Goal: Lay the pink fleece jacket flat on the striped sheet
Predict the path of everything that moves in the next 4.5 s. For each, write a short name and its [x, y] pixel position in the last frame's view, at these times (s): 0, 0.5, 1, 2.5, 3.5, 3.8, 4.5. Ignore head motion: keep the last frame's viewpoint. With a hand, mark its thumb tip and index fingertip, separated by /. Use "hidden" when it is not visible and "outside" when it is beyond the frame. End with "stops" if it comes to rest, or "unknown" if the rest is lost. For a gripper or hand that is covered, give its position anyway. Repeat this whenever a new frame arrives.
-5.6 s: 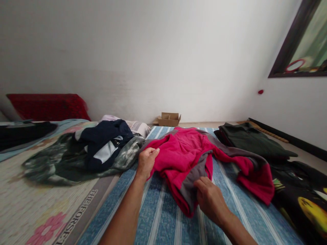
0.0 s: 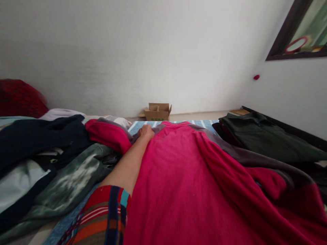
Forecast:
pink and grey fleece jacket: hidden [184, 177] [183, 178] [188, 212] [186, 209] [192, 227] [189, 224]

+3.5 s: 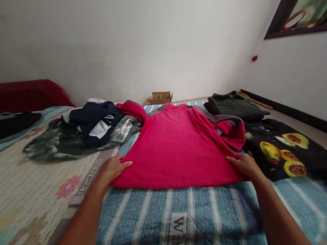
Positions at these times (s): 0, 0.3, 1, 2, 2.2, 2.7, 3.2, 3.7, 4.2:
left hand: [130, 161]/[124, 159] [149, 168]/[148, 160] [161, 177]/[172, 171] [116, 180]/[122, 166] [116, 180]/[122, 166] [116, 171]/[120, 162] [130, 158]/[124, 161] [140, 132]/[139, 135] [137, 133]/[135, 134]
right hand: [228, 156]/[233, 163] [210, 170]/[207, 164] [189, 176]/[190, 180] [189, 178]/[190, 176] [213, 152]/[212, 151] [222, 149]/[220, 153] [227, 149]/[226, 153] [223, 149]/[223, 153] [224, 148]/[223, 153]

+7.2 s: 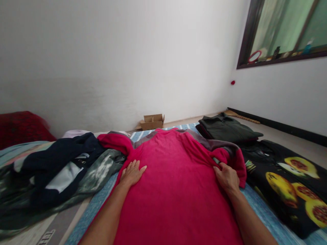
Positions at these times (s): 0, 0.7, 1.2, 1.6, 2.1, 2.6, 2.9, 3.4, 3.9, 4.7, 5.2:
pink and grey fleece jacket: [172, 177] [173, 179] [174, 178] [174, 180] [173, 181] [172, 181] [173, 181] [172, 182] [171, 183] [180, 181] [171, 186]
left hand: [144, 167]/[139, 162] [143, 168]/[140, 164] [143, 169]/[139, 164] [141, 184]/[134, 176] [132, 195]/[130, 187] [129, 206]/[128, 205] [127, 216]/[126, 204] [118, 207]/[115, 203] [112, 207]/[108, 214] [168, 195]/[172, 190] [94, 225]/[101, 218]

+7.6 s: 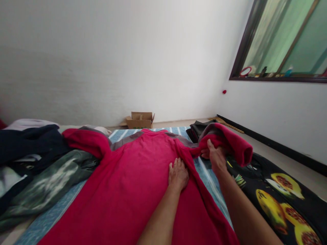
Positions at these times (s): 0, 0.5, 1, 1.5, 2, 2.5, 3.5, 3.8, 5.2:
left hand: [186, 169]/[184, 160] [191, 169]/[186, 160] [193, 170]/[188, 161] [194, 171]/[189, 162] [195, 171]/[190, 162] [199, 175]/[201, 166] [205, 182]/[203, 170] [204, 179]/[202, 169] [199, 178]/[200, 167]
right hand: [208, 140]/[204, 149] [229, 134]/[228, 136] [200, 154]/[201, 160] [191, 156]/[193, 155] [196, 158]/[197, 153] [200, 155]/[199, 153] [202, 160]/[201, 158] [200, 166]/[203, 169] [195, 158]/[191, 157]

